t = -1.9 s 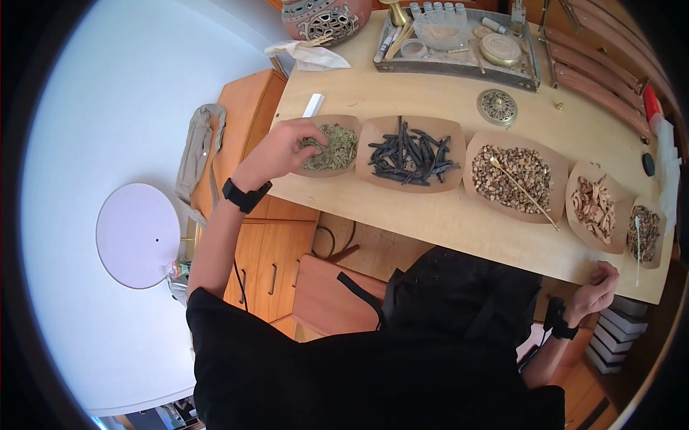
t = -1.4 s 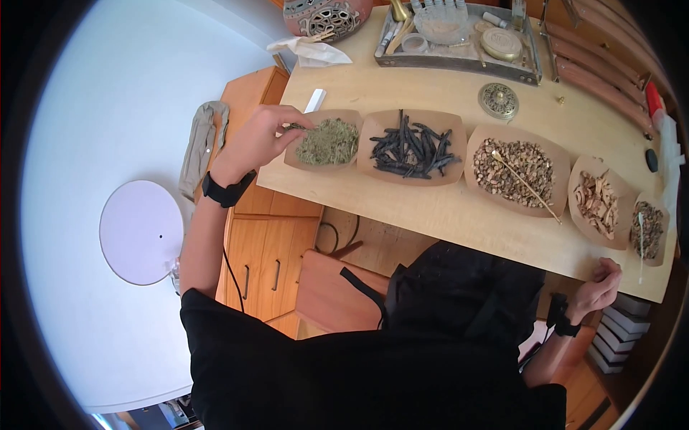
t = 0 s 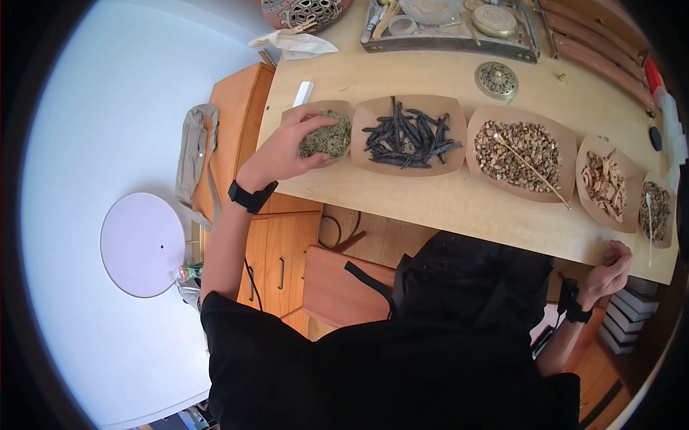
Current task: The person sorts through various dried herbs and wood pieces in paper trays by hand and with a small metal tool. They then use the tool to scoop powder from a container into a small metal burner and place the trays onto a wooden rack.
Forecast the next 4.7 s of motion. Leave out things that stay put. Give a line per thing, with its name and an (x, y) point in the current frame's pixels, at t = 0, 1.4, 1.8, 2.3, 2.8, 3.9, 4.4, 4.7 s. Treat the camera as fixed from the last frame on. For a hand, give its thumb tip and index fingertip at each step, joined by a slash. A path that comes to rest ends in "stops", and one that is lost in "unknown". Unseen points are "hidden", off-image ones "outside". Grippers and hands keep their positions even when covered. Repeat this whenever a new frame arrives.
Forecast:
dried green herbs: (325, 137) (304, 134) (300, 131) (292, 130) (280, 128) (322, 138) stops
left hand: (324, 158)/(335, 123) (302, 134)/(313, 117) (301, 134)/(310, 115) (297, 134)/(305, 114) (289, 132)/(300, 113) (308, 144)/(316, 117) (333, 154)/(338, 120) (326, 151)/(334, 127)

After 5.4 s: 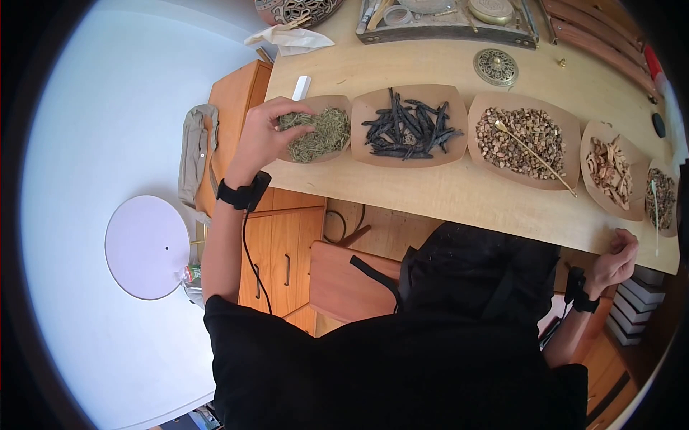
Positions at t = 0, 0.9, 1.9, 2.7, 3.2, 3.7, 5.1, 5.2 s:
dried green herbs: (301, 124) (282, 117) (322, 132) (302, 130) (299, 124) (322, 128) (308, 128) (303, 128)
left hand: (304, 129)/(309, 112) (295, 118)/(299, 106) (306, 151)/(320, 116) (300, 139)/(304, 124) (294, 126)/(301, 114) (326, 136)/(313, 111) (311, 136)/(314, 119) (308, 134)/(311, 118)

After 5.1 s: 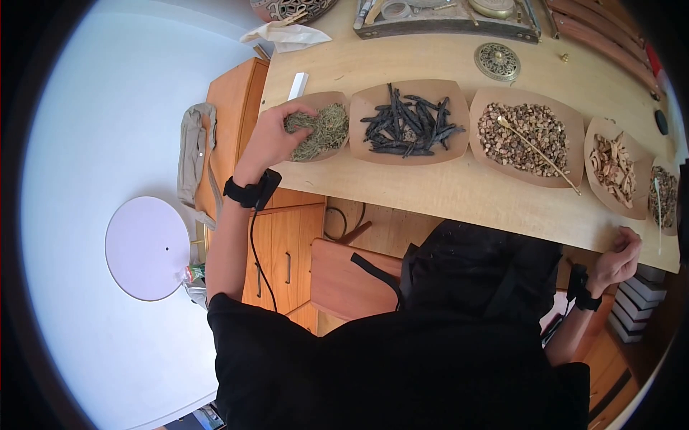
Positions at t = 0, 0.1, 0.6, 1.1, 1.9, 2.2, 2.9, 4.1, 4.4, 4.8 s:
dried green herbs: (306, 126) (301, 125) (285, 119) (280, 118) (282, 114) (319, 130) (301, 130) (321, 129) (315, 130) (302, 127)
left hand: (309, 134)/(311, 116) (306, 132)/(309, 116) (289, 121)/(297, 107) (290, 123)/(295, 113) (293, 118)/(296, 110) (303, 132)/(302, 117) (305, 140)/(308, 119) (321, 145)/(329, 112) (314, 142)/(322, 117) (305, 136)/(311, 118)

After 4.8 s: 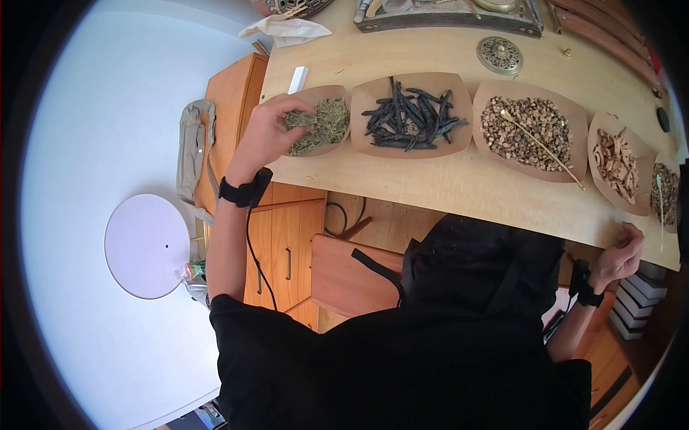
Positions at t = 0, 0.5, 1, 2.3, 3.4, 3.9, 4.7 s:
dried green herbs: (303, 120) (291, 115) (316, 125) (316, 125) (322, 117) (321, 115) (305, 114)
left hand: (305, 130)/(311, 112) (291, 122)/(295, 105) (288, 125)/(301, 106) (294, 113)/(296, 106) (339, 119)/(318, 102) (334, 123)/(315, 103) (314, 124)/(311, 105)

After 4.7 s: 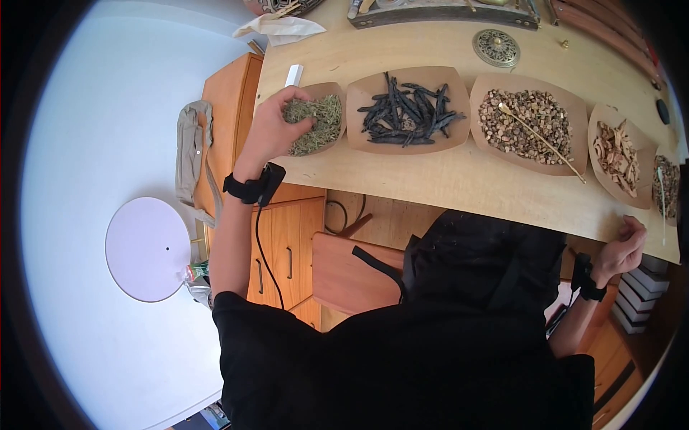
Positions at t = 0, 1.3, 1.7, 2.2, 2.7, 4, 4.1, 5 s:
dried green herbs: (300, 112) (280, 107) (276, 107) (278, 112) (283, 109) (310, 124) (308, 124) (292, 115)
left hand: (310, 122)/(307, 103) (308, 102)/(288, 112) (295, 89)/(291, 109) (276, 86)/(287, 105) (258, 86)/(285, 92) (308, 138)/(312, 112) (309, 137)/(311, 113) (303, 114)/(295, 111)

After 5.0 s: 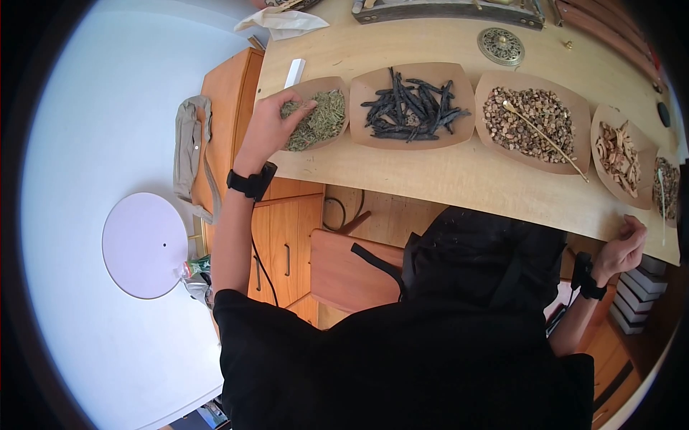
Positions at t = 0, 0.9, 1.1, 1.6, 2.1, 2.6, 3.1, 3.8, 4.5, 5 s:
dried green herbs: (294, 110) (280, 112) (279, 110) (280, 104) (286, 107) (314, 118) (315, 114) (302, 110) (318, 117) (318, 117)
left hand: (305, 108)/(297, 106) (268, 79)/(278, 104) (267, 79)/(280, 101) (266, 78)/(283, 92) (276, 83)/(288, 85) (288, 94)/(292, 94) (322, 119)/(300, 100) (312, 118)/(308, 101) (306, 141)/(308, 101) (316, 113)/(315, 93)

